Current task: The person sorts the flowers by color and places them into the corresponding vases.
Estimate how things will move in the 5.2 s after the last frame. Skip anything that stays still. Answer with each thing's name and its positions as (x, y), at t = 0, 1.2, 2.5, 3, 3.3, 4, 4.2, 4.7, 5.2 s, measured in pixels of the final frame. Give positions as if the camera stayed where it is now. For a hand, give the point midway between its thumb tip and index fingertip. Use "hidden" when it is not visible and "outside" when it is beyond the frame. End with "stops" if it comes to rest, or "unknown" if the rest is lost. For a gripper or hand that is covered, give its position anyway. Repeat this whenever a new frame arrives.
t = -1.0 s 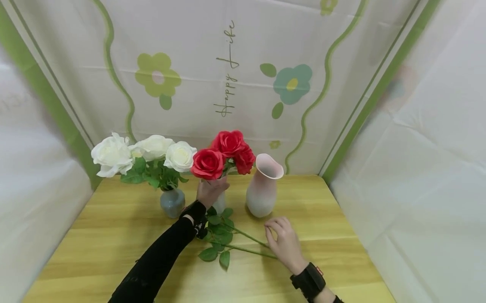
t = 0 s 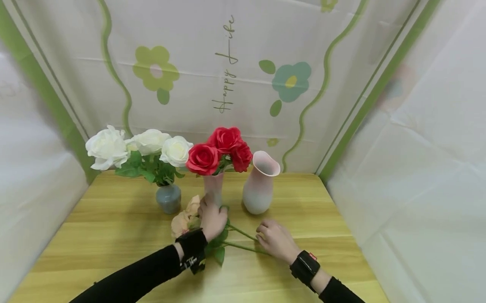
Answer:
peach rose: (230, 226) (230, 226) (232, 224) (236, 225) (238, 225) (244, 222) (249, 222) (258, 228) (264, 217)
left hand: (214, 201) (266, 173) stops
right hand: (257, 237) (258, 247) (252, 239) (259, 240) (266, 237) (271, 227) (279, 226) (286, 218) (290, 211)

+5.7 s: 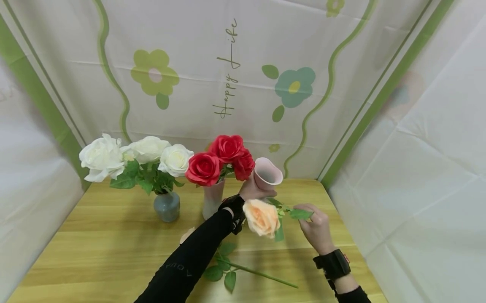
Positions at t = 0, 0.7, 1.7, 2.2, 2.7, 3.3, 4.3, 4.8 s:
peach rose: (284, 213) (312, 185) (379, 163) (380, 164) (362, 155) (310, 135) (272, 144) (269, 152)
right hand: (296, 212) (301, 205) (322, 178) (325, 170) (308, 169) (283, 168) (272, 171) (281, 174)

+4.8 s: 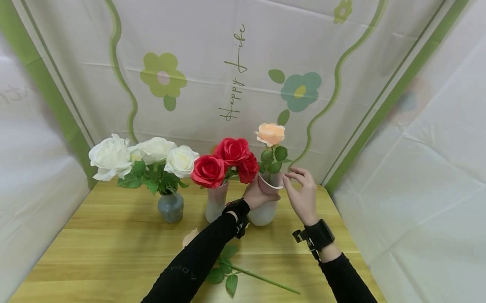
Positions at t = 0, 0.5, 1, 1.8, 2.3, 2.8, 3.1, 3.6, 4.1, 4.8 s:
peach rose: (234, 268) (234, 268) (234, 268) (234, 268) (234, 268) (233, 268) (233, 269) (237, 268) (244, 272) (254, 265)
right hand: (285, 177) (292, 193) (286, 210) (261, 253) (252, 272) (247, 279) (247, 278) (251, 274) (262, 268) (282, 248)

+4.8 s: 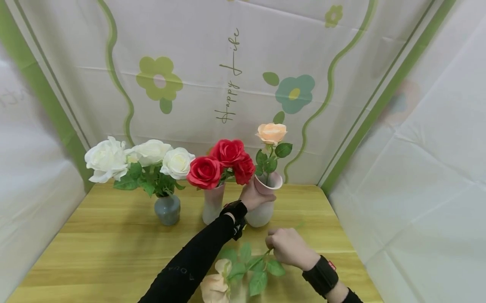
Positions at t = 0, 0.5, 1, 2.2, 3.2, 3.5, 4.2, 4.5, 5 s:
peach rose: (251, 265) (264, 258) (293, 214) (353, 150) (345, 147) (319, 144) (277, 150) (266, 164) (264, 165)
right hand: (279, 248) (280, 242) (286, 218) (318, 173) (310, 165) (293, 166) (270, 177) (272, 176) (286, 186)

